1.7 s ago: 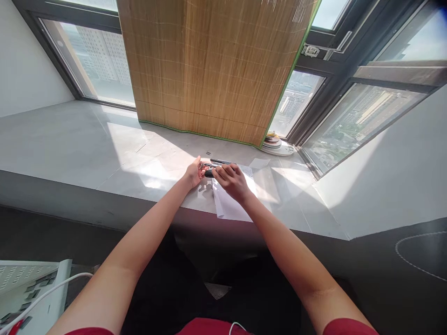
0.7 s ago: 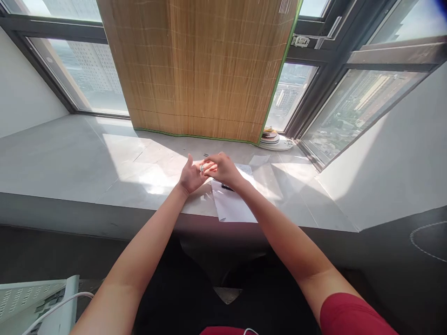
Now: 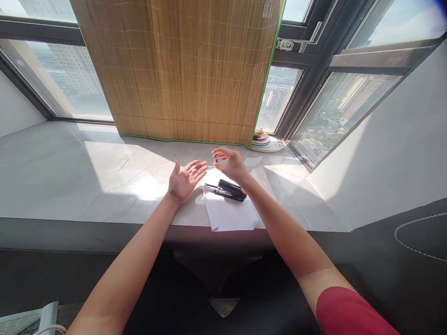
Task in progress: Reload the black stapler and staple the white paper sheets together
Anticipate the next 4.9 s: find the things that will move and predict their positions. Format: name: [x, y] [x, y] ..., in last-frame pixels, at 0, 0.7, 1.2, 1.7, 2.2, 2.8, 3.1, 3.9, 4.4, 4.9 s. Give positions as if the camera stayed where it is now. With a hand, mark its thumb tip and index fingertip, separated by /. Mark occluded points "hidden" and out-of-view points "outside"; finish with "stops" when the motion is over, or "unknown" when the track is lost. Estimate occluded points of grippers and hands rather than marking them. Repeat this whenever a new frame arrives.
black stapler: [230, 191] [230, 191] [230, 191] [230, 190] [235, 180] [235, 179] [235, 180] [234, 179] stops
strip of staples: [216, 161] [264, 163] hidden hidden hidden hidden hidden [265, 162] stops
strip of staples: [197, 160] [197, 160] [199, 163] [203, 163] [207, 162] hidden hidden hidden hidden hidden
left hand: [179, 157]/[198, 160] [196, 161]/[194, 168] [197, 165]/[200, 166] [199, 164]/[203, 166] [211, 159]/[213, 159] [217, 171]/[220, 172] [220, 176]/[221, 177] [216, 177]/[218, 177] [219, 181]/[221, 171] [223, 177]/[223, 167]
right hand: [215, 164]/[211, 156] [262, 163]/[263, 164] [242, 163]/[243, 168] [227, 190]/[230, 189] [235, 179]/[231, 180] [234, 180]/[232, 179] [234, 180]/[231, 179] [234, 179]/[231, 179] [231, 180]/[226, 179] [233, 175]/[229, 175]

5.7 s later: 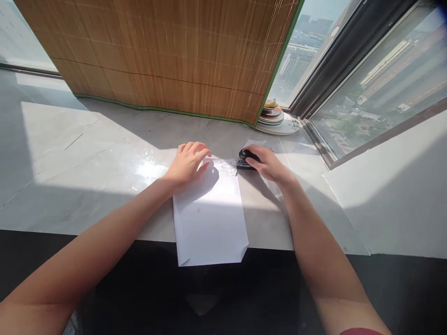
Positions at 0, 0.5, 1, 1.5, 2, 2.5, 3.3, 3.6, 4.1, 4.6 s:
black stapler: [249, 159] [247, 159] [245, 160] [245, 161] [245, 161] [240, 162] [255, 150] [240, 152] [210, 180] [210, 180]
white paper sheets: [210, 210] [210, 211] [208, 211] [207, 210] [207, 209] [206, 207] [206, 208] [159, 222] stops
left hand: [208, 163]/[211, 160] [236, 186]/[240, 171] [235, 185]/[238, 169] [234, 185]/[238, 170] [233, 185]/[238, 170] [233, 185]/[238, 171] [232, 185]/[234, 167] [207, 146]/[213, 147] [173, 139]/[173, 138] [168, 134]/[162, 136]
right hand: [246, 158]/[240, 155] [243, 156]/[237, 153] [243, 157]/[235, 154] [243, 159]/[235, 158] [243, 160]/[235, 159] [239, 162]/[234, 165] [253, 152]/[256, 148] [238, 156]/[240, 151] [219, 164]/[227, 167] [238, 148]/[234, 159]

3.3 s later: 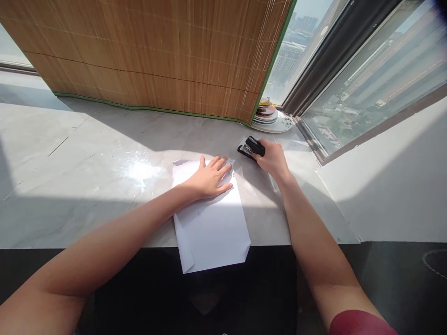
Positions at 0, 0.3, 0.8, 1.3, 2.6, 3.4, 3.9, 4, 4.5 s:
black stapler: [252, 149] [239, 152] [210, 181] stops
white paper sheets: [210, 212] [170, 235] stops
left hand: [232, 185]/[232, 167] [205, 148]/[210, 148] [169, 141]/[169, 140] [163, 136]/[157, 138] [166, 137]/[161, 138] [143, 133]/[136, 134] [131, 126]/[123, 134] stops
right hand: [250, 152]/[253, 147] [237, 157]/[238, 151] [218, 165]/[226, 168] [238, 149]/[233, 160] [291, 165]/[291, 176] [199, 148]/[200, 139] [225, 144]/[227, 154] [244, 147]/[244, 157] [196, 165]/[195, 161]

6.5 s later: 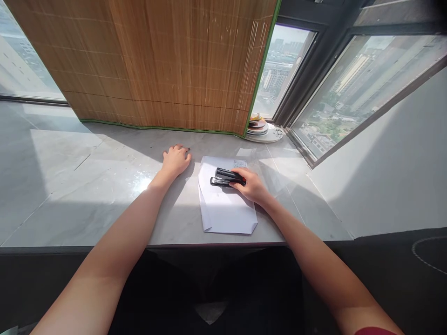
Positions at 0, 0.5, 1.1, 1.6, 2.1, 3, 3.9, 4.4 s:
strip of staples: hidden hidden hidden hidden hidden [198, 153] [215, 157] [268, 156]
left hand: [189, 154]/[190, 152] [198, 155]/[202, 157] [211, 181]/[216, 169] [204, 191]/[215, 167] [211, 184]/[216, 165] [198, 151]/[202, 147] [217, 154]/[218, 154] [185, 153]/[189, 148]
right hand: [231, 183]/[228, 175] [231, 184]/[229, 176] [237, 175]/[236, 169] [248, 171]/[248, 181] [232, 182]/[231, 176] [230, 185]/[232, 180] [216, 159]/[215, 166] [269, 155]/[268, 155]

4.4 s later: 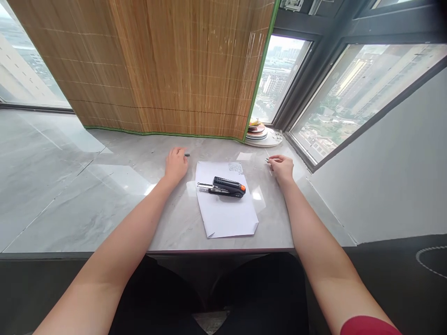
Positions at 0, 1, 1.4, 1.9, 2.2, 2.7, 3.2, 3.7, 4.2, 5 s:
black stapler: [226, 188] [224, 185] [228, 179] [229, 176] [230, 177] [230, 177] [239, 173] [230, 184] [258, 165] [250, 169]
white paper sheets: [226, 200] [226, 200] [226, 200] [226, 200] [226, 200] [226, 200] [226, 200] [226, 200] [223, 206] [222, 214]
strip of staples: [187, 155] [203, 166] [211, 171] hidden hidden hidden hidden hidden hidden hidden
left hand: [186, 158]/[190, 153] [206, 159]/[209, 157] [217, 174]/[216, 170] [221, 180]/[221, 178] [220, 180]/[220, 178] [220, 180]/[220, 177] [218, 178]/[218, 173] [224, 187]/[221, 173] [203, 169]/[210, 167] [216, 181]/[224, 175]
right hand: [269, 160]/[268, 159] [221, 193]/[218, 184] [228, 182]/[221, 172] [229, 180]/[221, 170] [229, 180]/[222, 171] [229, 180]/[223, 171] [237, 177]/[233, 167] [227, 187]/[223, 177] [257, 166]/[254, 158] [244, 165]/[242, 165]

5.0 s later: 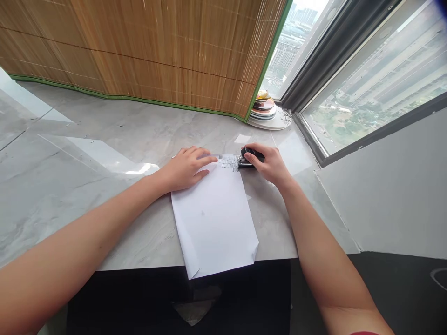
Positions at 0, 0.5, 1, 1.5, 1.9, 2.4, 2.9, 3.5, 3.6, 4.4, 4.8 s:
black stapler: [251, 158] [251, 158] [249, 158] [247, 160] [246, 161] [257, 148] [207, 173] [213, 176] [213, 176] [215, 175] [270, 175]
white paper sheets: [213, 213] [214, 219] [215, 219] [214, 219] [214, 219] [212, 215] [212, 209] [212, 209] [212, 209] [215, 210] [274, 204]
left hand: [207, 171]/[218, 164] [210, 176]/[217, 170] [210, 176]/[217, 170] [208, 176]/[216, 170] [208, 176]/[216, 169] [209, 174]/[214, 168] [179, 147]/[188, 145] [164, 134]/[162, 138] stops
right hand: [245, 154]/[242, 153] [242, 155]/[237, 153] [240, 157]/[236, 155] [240, 158]/[236, 158] [241, 162]/[235, 156] [256, 154]/[260, 151] [204, 183]/[208, 177] [263, 153]/[261, 162] [263, 153]/[262, 163] [225, 188]/[216, 168] [288, 176]/[288, 170]

